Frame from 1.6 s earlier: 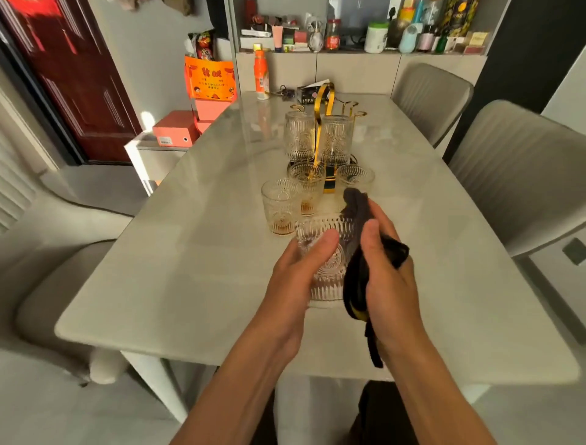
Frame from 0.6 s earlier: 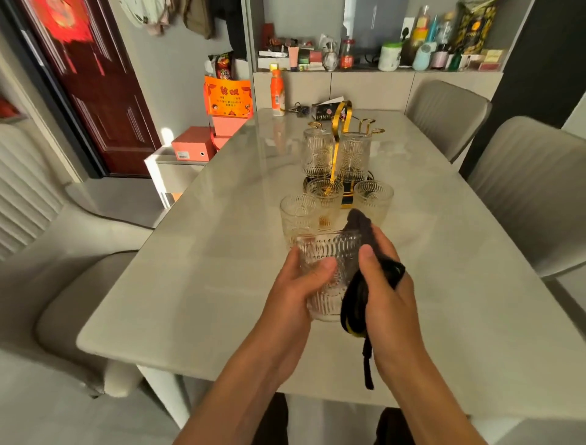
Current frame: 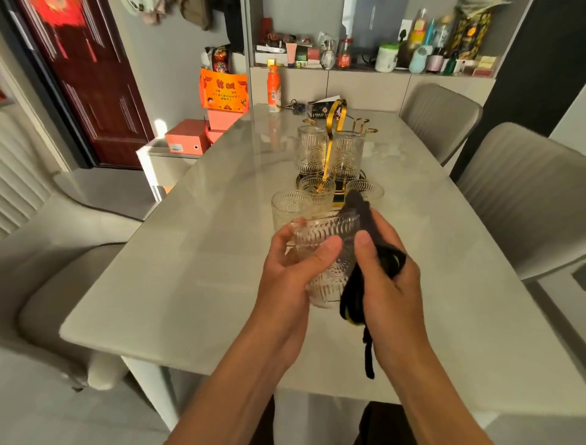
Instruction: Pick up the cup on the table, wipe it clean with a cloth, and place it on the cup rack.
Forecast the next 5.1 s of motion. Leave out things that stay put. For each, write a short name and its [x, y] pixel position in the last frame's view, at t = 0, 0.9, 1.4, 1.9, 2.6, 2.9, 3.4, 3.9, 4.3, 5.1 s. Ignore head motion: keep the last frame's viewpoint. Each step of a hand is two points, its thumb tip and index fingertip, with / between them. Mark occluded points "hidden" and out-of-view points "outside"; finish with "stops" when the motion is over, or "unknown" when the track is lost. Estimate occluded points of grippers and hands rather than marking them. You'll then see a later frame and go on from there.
patterned clear glass cup: [327, 260] [304, 250] [304, 240] [317, 249] [318, 266] [318, 265] [308, 241] [323, 263] [306, 262] [308, 256]
grey and yellow cloth: [366, 261] [339, 239] [323, 258] [333, 271] [352, 274] [354, 263] [329, 270] [346, 272] [333, 270] [334, 271]
left hand: [338, 250]/[323, 225] [316, 225]/[321, 214] [311, 219]/[315, 212] [307, 222]/[315, 220] [339, 238]/[326, 228] [322, 233]/[332, 231] [294, 215]/[337, 224] [326, 234]/[348, 237] [311, 234]/[336, 236] [324, 237]/[337, 234]
right hand: [356, 235]/[359, 203] [328, 206]/[328, 175] [296, 244]/[327, 213] [327, 256]/[353, 207] [337, 256]/[357, 225] [335, 245]/[362, 195] [300, 275]/[336, 205] [327, 265]/[362, 210] [308, 270]/[334, 212] [316, 258]/[340, 208]

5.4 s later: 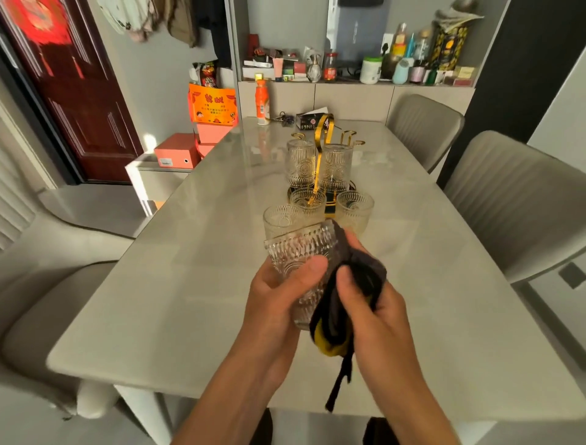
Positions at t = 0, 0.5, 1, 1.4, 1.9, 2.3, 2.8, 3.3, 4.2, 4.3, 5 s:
patterned clear glass cup: [306, 271] [297, 277] [306, 280] [299, 274] [294, 248] [292, 253] [280, 256] [281, 257] [314, 308] [308, 307] [331, 283]
grey and yellow cloth: [345, 291] [325, 308] [348, 283] [359, 309] [337, 305] [351, 275] [324, 285] [326, 297] [351, 326] [349, 330] [368, 287]
left hand: [323, 265]/[324, 247] [312, 271]/[335, 260] [329, 263]/[334, 251] [295, 251]/[309, 250] [284, 229]/[310, 232] [275, 230]/[308, 226] [262, 240]/[313, 239] [265, 239]/[316, 241] [344, 346]/[312, 266] [344, 343]/[303, 271] [311, 237]/[316, 251]
right hand: [333, 280]/[339, 229] [303, 323]/[321, 251] [332, 258]/[329, 228] [343, 296]/[361, 256] [327, 324]/[344, 255] [339, 304]/[355, 239] [309, 314]/[322, 247] [304, 325]/[318, 256] [328, 286]/[320, 285] [329, 285]/[322, 281] [342, 280]/[336, 267]

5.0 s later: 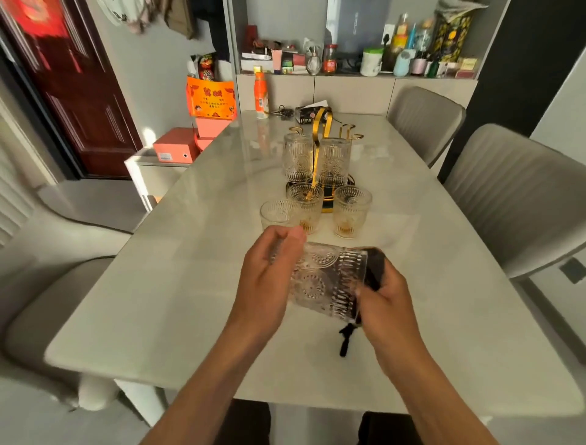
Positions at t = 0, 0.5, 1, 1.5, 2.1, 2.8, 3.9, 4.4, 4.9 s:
patterned clear glass cup: [323, 279] [330, 276] [318, 283] [327, 281] [327, 278] [297, 253] [360, 142] [357, 151] [357, 151]
grey and yellow cloth: [362, 283] [342, 315] [362, 274] [338, 319] [368, 275] [370, 294] [350, 261] [351, 261] [412, 237]
left hand: [303, 232]/[309, 247] [300, 230]/[317, 237] [307, 233]/[321, 253] [295, 241]/[313, 245] [311, 236]/[321, 232] [273, 243]/[300, 241] [374, 144]/[366, 120] [382, 140]/[375, 118] [364, 228]/[340, 200]
right hand: [336, 276]/[330, 263] [333, 276]/[332, 257] [346, 280]/[338, 255] [333, 274]/[334, 258] [346, 281]/[345, 261] [377, 268]/[388, 243] [349, 279]/[350, 258] [349, 264]/[354, 242] [440, 227]/[419, 219]

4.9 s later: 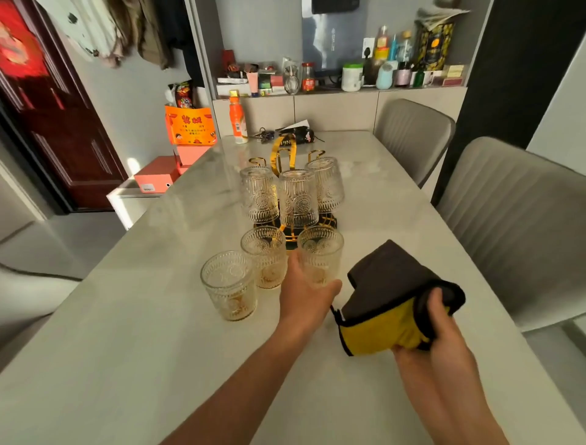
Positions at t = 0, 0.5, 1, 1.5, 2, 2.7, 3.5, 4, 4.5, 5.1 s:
grey and yellow cloth: [394, 299] [423, 357] outside [355, 427] [335, 407] [334, 429] outside [341, 411] [411, 251] [357, 416]
patterned clear glass cup: [320, 254] [327, 288] [263, 376] [214, 356] [211, 392] stops
left hand: [339, 281]/[309, 245] [335, 318]/[313, 262] [263, 390]/[248, 320] [248, 401]/[205, 327] [228, 420]/[188, 368] [382, 357]/[374, 362] [364, 384]/[346, 366] [312, 373]/[289, 314] [330, 295]/[341, 272] outside/[344, 425]
right hand: [428, 288]/[402, 274] [481, 357]/[435, 308] outside [399, 406]/[359, 355] [374, 395]/[346, 356] [384, 391]/[372, 324] [386, 320]/[368, 320] [481, 270]/[445, 250] [542, 249]/[532, 229] outside/[381, 400]

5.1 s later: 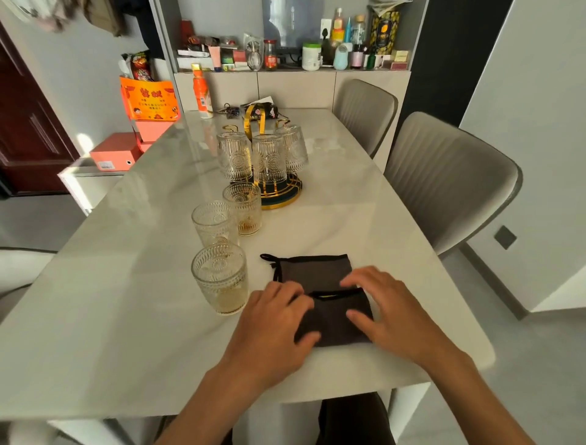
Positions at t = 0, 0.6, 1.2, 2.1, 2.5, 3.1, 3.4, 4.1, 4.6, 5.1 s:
grey and yellow cloth: [320, 300] [326, 304] [326, 285] [315, 273] [306, 264] [279, 299] [287, 306] [268, 299] [265, 289] [255, 287]
patterned clear glass cup: [222, 278] [222, 278] [222, 278] [222, 278] [239, 268] [262, 283] [265, 278] [269, 268] [247, 259] [252, 258]
left hand: [317, 333]/[311, 308] [288, 291]/[298, 278] [319, 281]/[319, 278] [240, 307]/[188, 271] [263, 287]/[230, 243] [266, 294]/[262, 242] [276, 306]/[267, 242] [240, 234]/[264, 232] [236, 224]/[253, 222] [229, 218]/[245, 219]
right hand: [345, 317]/[337, 289] [360, 280]/[351, 276] [367, 293]/[360, 272] unknown

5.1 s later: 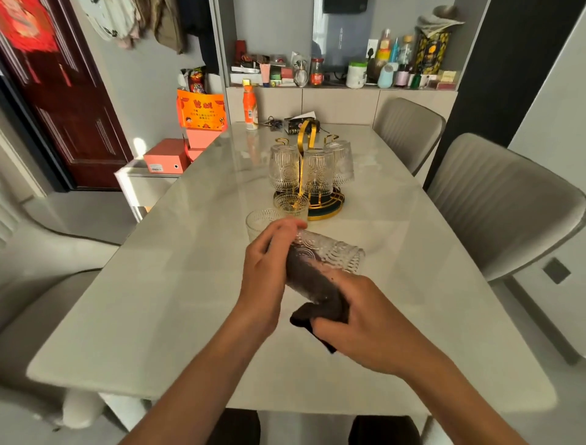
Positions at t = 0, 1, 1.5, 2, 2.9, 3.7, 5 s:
grey and yellow cloth: [317, 292] [319, 302] [311, 273] [290, 274] [288, 269] [304, 279] [293, 265]
patterned clear glass cup: [322, 264] [321, 275] [317, 251] [295, 251] [295, 251] [293, 254] [281, 239]
left hand: [294, 225]/[309, 227] [312, 236]/[318, 247] [301, 215]/[316, 232] [268, 213]/[286, 219] [274, 206]/[288, 224] [284, 226]/[292, 226] [269, 222]/[273, 204]
right hand: [307, 319]/[286, 281] [302, 320]/[287, 289] [292, 295]/[283, 261] [272, 289]/[264, 255] [271, 286]/[262, 249] [282, 303]/[279, 264] [273, 280]/[266, 242]

